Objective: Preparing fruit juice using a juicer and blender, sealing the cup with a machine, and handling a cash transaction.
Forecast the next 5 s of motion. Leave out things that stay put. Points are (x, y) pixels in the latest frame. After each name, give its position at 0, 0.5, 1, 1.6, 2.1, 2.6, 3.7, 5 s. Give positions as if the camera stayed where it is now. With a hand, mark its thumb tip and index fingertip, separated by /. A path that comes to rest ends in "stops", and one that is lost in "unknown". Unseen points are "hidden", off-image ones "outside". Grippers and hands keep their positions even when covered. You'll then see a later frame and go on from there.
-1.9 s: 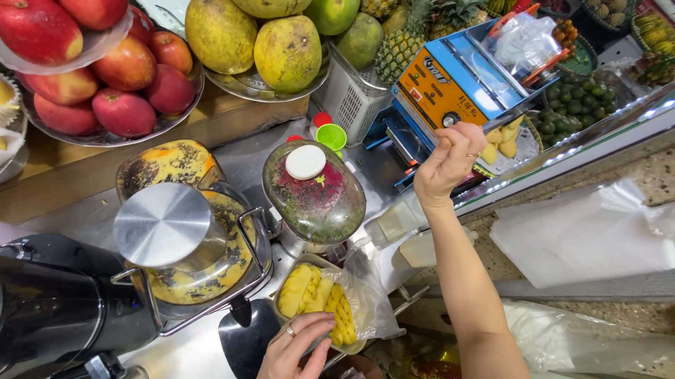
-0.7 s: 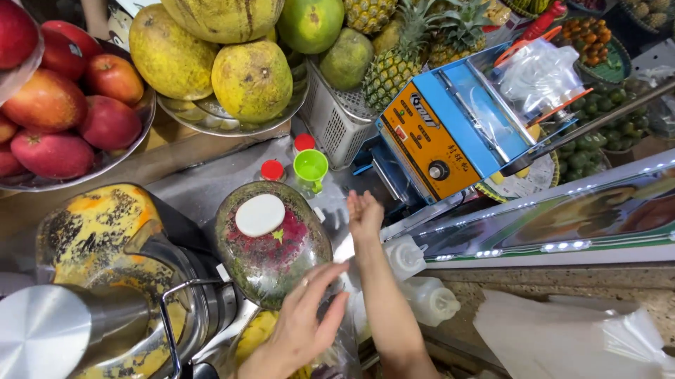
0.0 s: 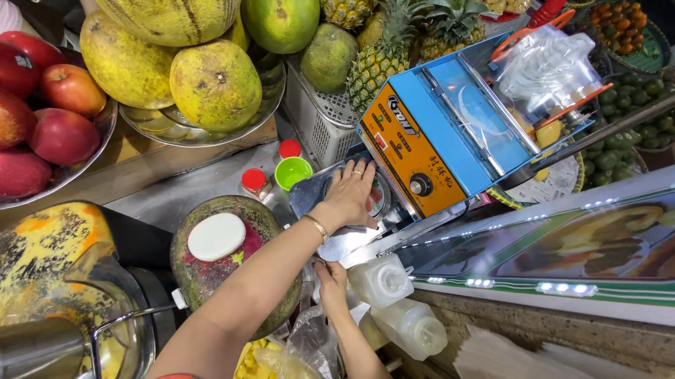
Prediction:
sealed juice cup with strawberry-print lid: (373, 196) (374, 192) (380, 173) outside outside outside outside outside
sliding metal tray of the cup sealer: (337, 213) (339, 209) (362, 217) (382, 208) stops
left hand: (373, 230)/(374, 164) (382, 223)/(377, 177) (388, 203)/(380, 154) outside outside outside outside outside
right hand: (318, 261)/(322, 244) (316, 255)/(316, 245) (331, 253)/(321, 249) (358, 280)/(374, 270) unknown

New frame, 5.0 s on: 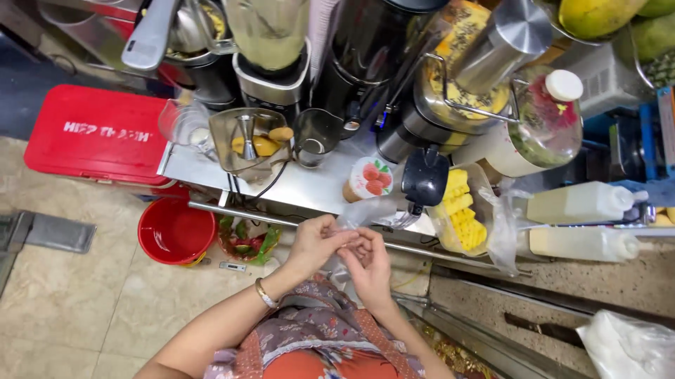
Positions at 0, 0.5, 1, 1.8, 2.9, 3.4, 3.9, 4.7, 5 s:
sealed juice cup with strawberry-print lid: (368, 179) (368, 179) (345, 185) (349, 185) (359, 168) stops
clear plastic carrier bag: (356, 223) (318, 242) (320, 215) (337, 203) hidden hidden (359, 187) (358, 161) (360, 172)
left hand: (354, 237)/(341, 240) (299, 236)/(306, 238) (289, 215)/(293, 207) (320, 213)/(318, 189) outside outside unknown
right hand: (341, 251)/(356, 228) (331, 213)/(329, 206) (344, 203)/(344, 156) (348, 208)/(355, 147) unknown

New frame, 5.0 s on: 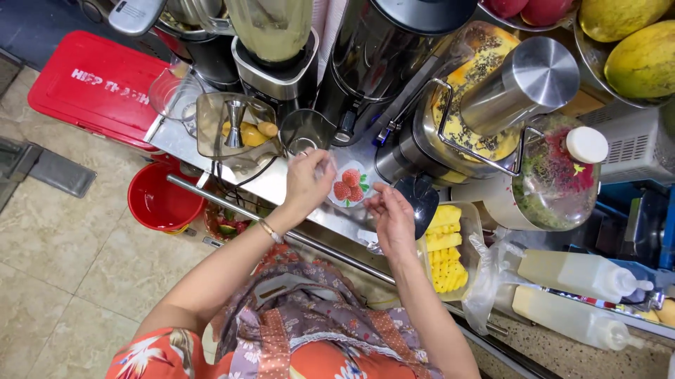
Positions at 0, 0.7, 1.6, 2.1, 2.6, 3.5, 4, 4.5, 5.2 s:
sealed juice cup with strawberry-print lid: (349, 185) (360, 196) outside outside outside outside hidden hidden hidden
clear plastic carrier bag: (349, 189) (352, 200) outside outside outside outside hidden hidden hidden
wrapped drinking straw: hidden (393, 245) hidden outside outside hidden hidden hidden hidden
blue-green 500,000 dong banknote: hidden hidden hidden hidden outside outside outside (276, 226) (364, 156)
left hand: (336, 167)/(337, 164) (303, 175)/(335, 192) outside outside outside outside outside (275, 228)/(291, 211) (349, 147)/(380, 159)
right hand: (384, 187)/(372, 186) (357, 179)/(360, 195) unknown

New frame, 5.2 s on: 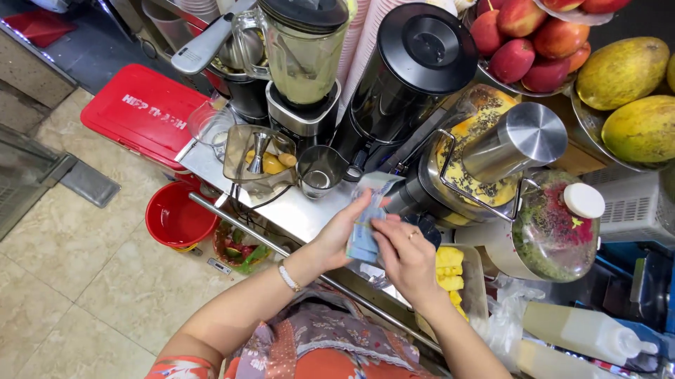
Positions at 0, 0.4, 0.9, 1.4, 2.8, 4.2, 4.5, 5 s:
blue-green 500,000 dong banknote: (374, 195) (358, 174) (359, 171) hidden hidden hidden hidden hidden
wad of mixed banknotes: (365, 234) (365, 205) (369, 210) (387, 206) (382, 237) (385, 218) (362, 192) (344, 174)
left hand: (362, 185)/(388, 199) (358, 161)/(374, 168) (371, 184)/(384, 188) (385, 192)/(389, 198) (382, 241)/(397, 230) (384, 201)/(384, 205) (366, 177)/(370, 188) (370, 184)/(361, 179)
right hand: (385, 234)/(371, 224) (365, 241)/(361, 231) (400, 195)/(409, 190) (399, 193)/(405, 190) (410, 203)/(418, 206) (393, 215)/(399, 208) (412, 219)/(414, 211) (374, 213)/(390, 210)

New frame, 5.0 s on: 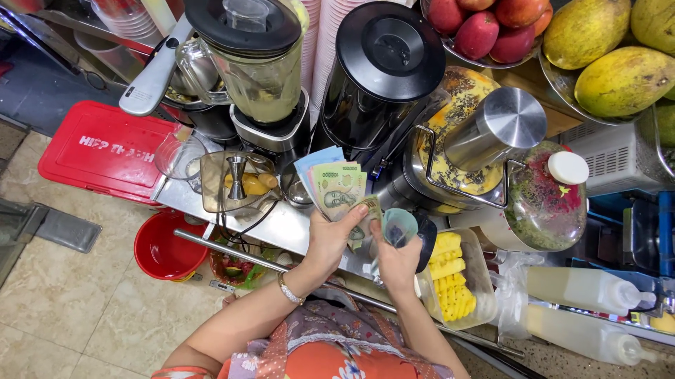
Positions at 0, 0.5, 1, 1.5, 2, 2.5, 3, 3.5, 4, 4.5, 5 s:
wad of mixed banknotes: (337, 195) (346, 205) (341, 203) (349, 209) (361, 214) (360, 213) (357, 211) (348, 243) (339, 250) (253, 257) (331, 256)
small bunch of green, pink and blue banknotes: hidden (395, 230) (429, 220) (441, 208) (405, 214) (399, 210) (387, 207) (411, 190) (368, 190) (329, 232) (330, 210)
left hand: (367, 204)/(357, 198) (370, 218)/(361, 218) (364, 215)/(362, 210) (376, 213)/(370, 212) (392, 237)/(373, 227) (388, 235)/(369, 225) (380, 230)/(366, 223) (364, 269)/(354, 251) (347, 272)/(341, 254) (261, 250)/(271, 249) (322, 240)/(314, 236)
right hand: (375, 228)/(389, 220) (400, 214)/(407, 209) (414, 214)/(421, 201) (425, 213)/(452, 193) (399, 225)/(420, 196) (389, 217)/(403, 209) (384, 217)/(382, 218) (417, 205)/(414, 197) (377, 207)/(375, 208) (341, 231)/(352, 227) (341, 249)/(349, 242)

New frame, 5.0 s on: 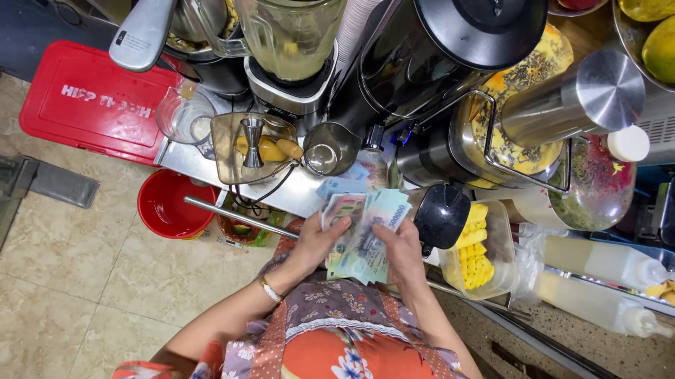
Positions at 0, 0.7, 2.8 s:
left hand: (357, 219)/(343, 210) (347, 228)/(360, 213) (344, 247)/(344, 231)
right hand: (374, 225)/(382, 217) (367, 236)/(365, 225) (381, 179)/(384, 188)

